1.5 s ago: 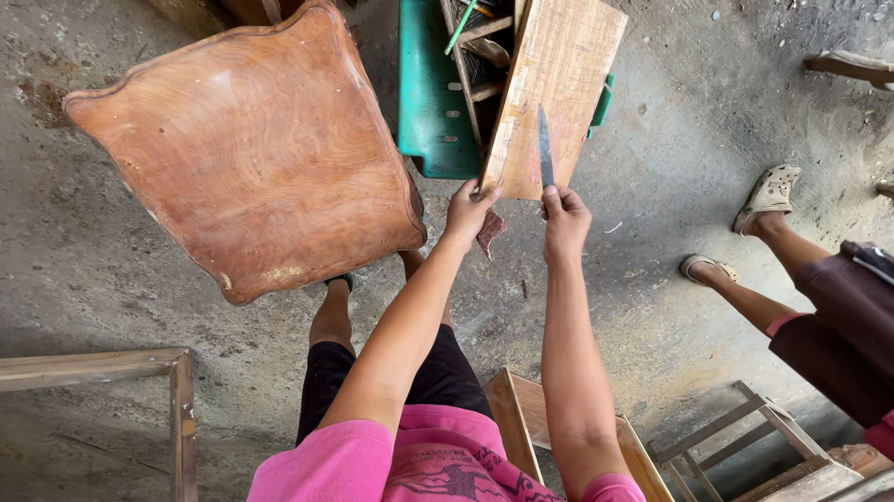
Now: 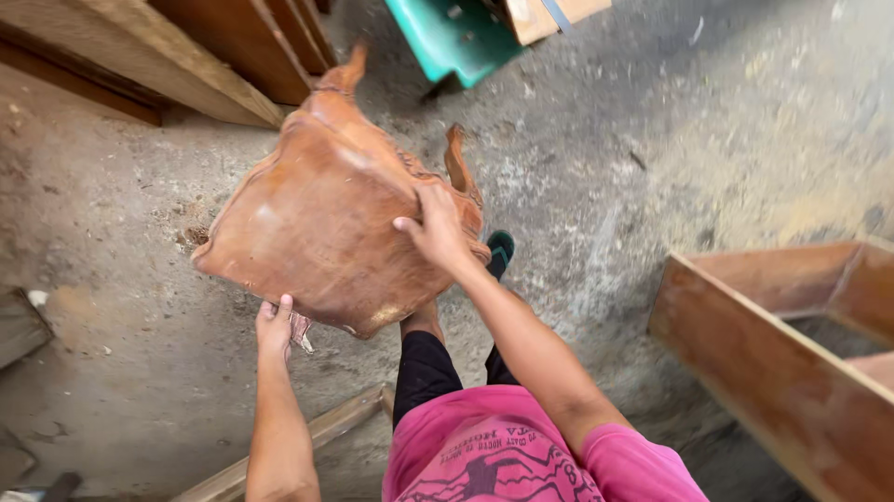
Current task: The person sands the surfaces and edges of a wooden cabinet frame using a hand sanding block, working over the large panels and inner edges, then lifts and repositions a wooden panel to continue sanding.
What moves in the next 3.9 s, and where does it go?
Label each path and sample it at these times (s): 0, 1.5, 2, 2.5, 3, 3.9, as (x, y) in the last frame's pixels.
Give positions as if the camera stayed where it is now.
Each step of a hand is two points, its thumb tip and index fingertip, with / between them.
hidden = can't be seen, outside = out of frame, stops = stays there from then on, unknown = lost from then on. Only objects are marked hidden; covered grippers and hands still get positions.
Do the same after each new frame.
wooden stool with scalloped top: (339, 223) (629, 370) (620, 355) outside outside hidden
small reddish sandpaper piece: (299, 329) (635, 345) (755, 418) outside outside hidden
left hand: (289, 273)/(290, 269) (667, 346)/(657, 333) (803, 412)/(803, 393) outside outside unknown
right hand: (392, 219)/(406, 177) (617, 408)/(601, 407) (623, 402)/(606, 405) outside outside unknown

